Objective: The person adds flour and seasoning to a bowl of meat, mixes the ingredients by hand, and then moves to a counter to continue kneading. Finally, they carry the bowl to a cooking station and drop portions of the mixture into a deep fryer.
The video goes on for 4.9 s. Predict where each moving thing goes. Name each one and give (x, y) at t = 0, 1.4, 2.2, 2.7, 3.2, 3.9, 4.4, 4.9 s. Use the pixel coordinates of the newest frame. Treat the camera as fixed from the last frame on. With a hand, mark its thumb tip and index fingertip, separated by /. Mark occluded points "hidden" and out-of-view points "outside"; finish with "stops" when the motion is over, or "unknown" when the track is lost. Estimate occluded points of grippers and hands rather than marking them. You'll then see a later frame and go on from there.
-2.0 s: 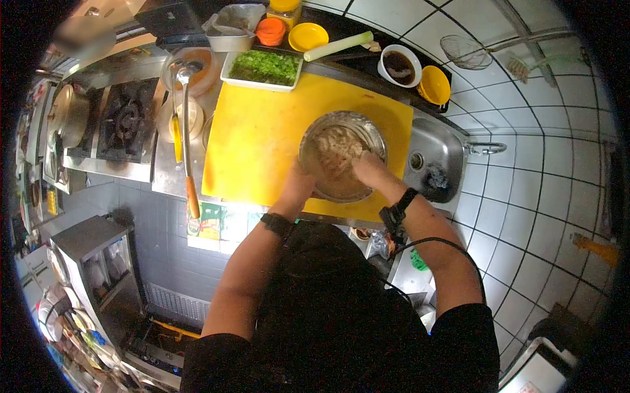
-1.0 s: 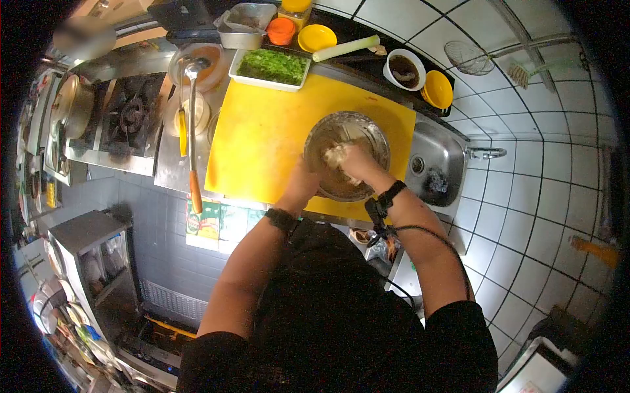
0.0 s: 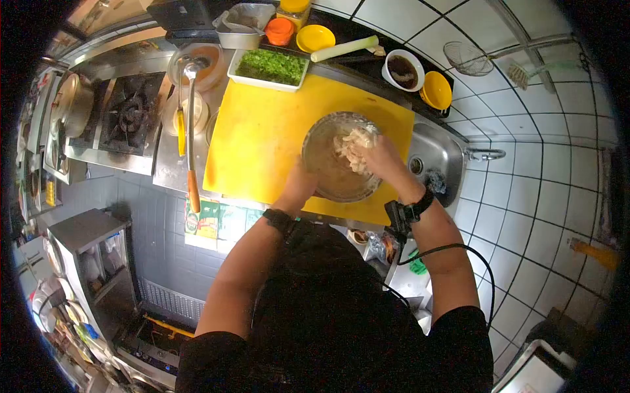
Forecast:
green long-handled dish brush: (540, 69) (540, 69) (540, 69) (540, 69) (540, 69) (540, 69) (546, 62) (555, 90)
battered meat mixture: (351, 151) (344, 148) (339, 147) (342, 148) (344, 149) stops
left hand: (320, 172)/(316, 158) (321, 169)/(317, 152) (325, 168)/(322, 150) (329, 171)/(326, 154) (327, 165)/(328, 152) (478, 115)/(488, 104) (551, 74)/(558, 78) (563, 89)/(565, 93)
right hand: (351, 153)/(357, 144) (345, 148)/(351, 142) (343, 159)/(346, 154) (341, 148)/(340, 149) (333, 158)/(328, 144) (349, 152)/(348, 151) (343, 160)/(344, 146) (345, 163)/(346, 152)

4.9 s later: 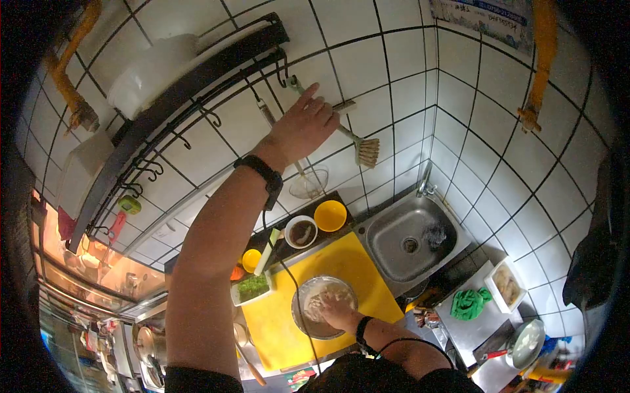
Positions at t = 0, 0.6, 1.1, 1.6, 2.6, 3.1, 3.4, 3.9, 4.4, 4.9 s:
green long-handled dish brush: (334, 122) (352, 99) (391, 141) (376, 175) (364, 148) (370, 164) (391, 117) (428, 84) (431, 67) (388, 160)
left hand: (321, 124)/(329, 115) (342, 104)/(351, 86) (380, 144)/(396, 126) (372, 190)/(375, 178) (360, 153)/(356, 151) (360, 169)/(360, 164) (388, 123)/(382, 124) (417, 114)/(435, 86) (442, 88)/(432, 72) (388, 171)/(391, 161)

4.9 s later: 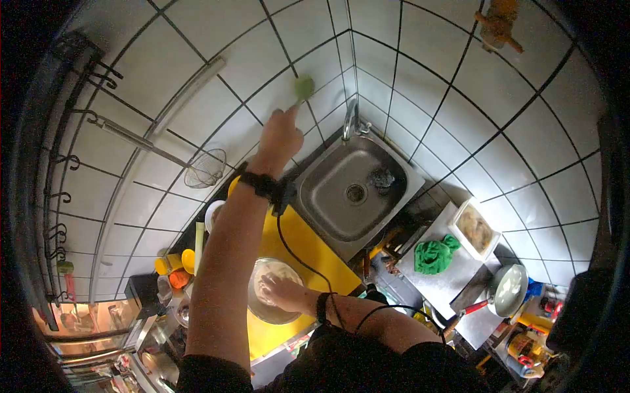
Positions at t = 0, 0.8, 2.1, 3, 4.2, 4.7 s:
green long-handled dish brush: (294, 110) (311, 155) (264, 178) (223, 187) (182, 121) (180, 104)
left hand: (291, 128)/(294, 112) (307, 164)/(310, 155) (244, 195)/(246, 187) (207, 198)/(208, 184) (155, 133)/(156, 117) (152, 109)/(153, 98)
right hand: (274, 297)/(266, 291) (260, 299)/(252, 293) (267, 305)/(262, 298) (264, 299)/(261, 284) (269, 293)/(258, 280) (273, 294)/(263, 281)

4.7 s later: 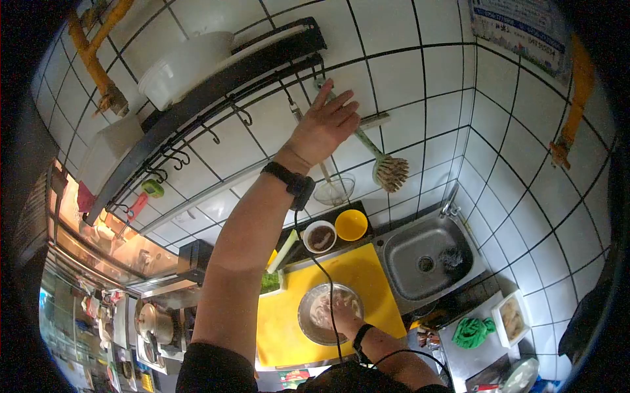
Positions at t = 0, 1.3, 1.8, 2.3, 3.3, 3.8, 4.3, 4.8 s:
battered meat mixture: (328, 309) (325, 312) (316, 317) (328, 307) (335, 311) (320, 314) (311, 311) (304, 310)
left hand: (346, 126)/(352, 120) (307, 332)/(297, 323) (317, 333)/(312, 320) stops
right hand: (327, 317)/(324, 303) (331, 309)/(328, 303) (308, 325)/(310, 319) (343, 313)/(331, 311) (339, 319)/(336, 308) (316, 317)/(323, 313) (313, 309)/(313, 304) (304, 306)/(305, 301)

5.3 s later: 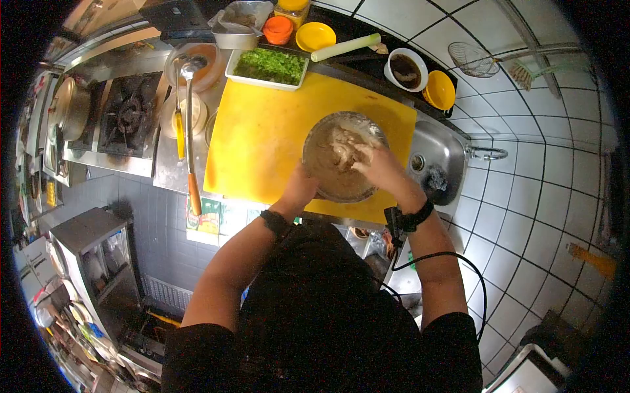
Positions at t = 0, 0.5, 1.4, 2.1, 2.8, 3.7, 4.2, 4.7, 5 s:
right hand: (353, 161)/(357, 142) (345, 162)/(338, 154) (343, 148)/(342, 146) (348, 148)/(339, 135) (336, 159)/(344, 144) (349, 168)/(345, 158) (342, 154)/(328, 143) (339, 172)/(333, 166) (344, 171)/(340, 169)

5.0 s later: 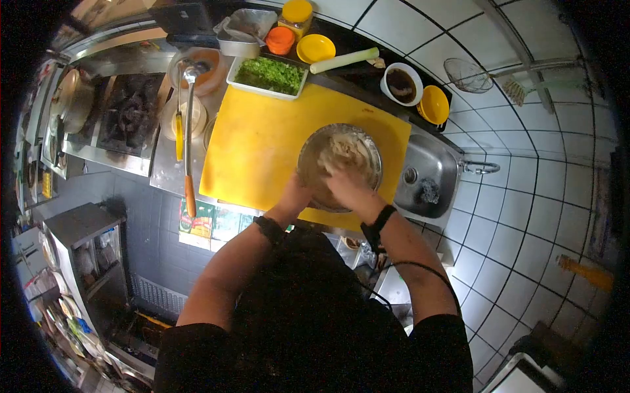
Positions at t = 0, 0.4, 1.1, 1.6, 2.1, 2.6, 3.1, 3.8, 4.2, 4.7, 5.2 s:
stainless steel mixing bowl: (340, 168) (340, 168) (340, 168) (340, 168) (340, 168) (340, 168) (341, 168) (340, 168) (341, 168) (340, 168) (337, 182)
battered meat mixture: (343, 156) (342, 157) (346, 159) (344, 157) (336, 164) (347, 163) (334, 170) (341, 161) (335, 158) (341, 160) (337, 170)
left hand: (319, 185)/(318, 168) (320, 183)/(315, 166) (317, 182)/(315, 166) (314, 185)/(315, 166) (315, 187)/(311, 165) (314, 184)/(313, 162) (315, 184)/(315, 167) (314, 186)/(313, 168) (312, 184)/(310, 167) (316, 182)/(314, 167) (314, 198)/(316, 180)
right hand: (337, 181)/(333, 179) (344, 171)/(342, 167) (343, 197)/(340, 194) (336, 182)/(328, 172) (320, 146)/(324, 148) (362, 192)/(354, 180) (329, 178)/(327, 162) (344, 182)/(354, 153) (332, 158)/(327, 148) (346, 168)/(342, 160) (350, 167)/(349, 154)

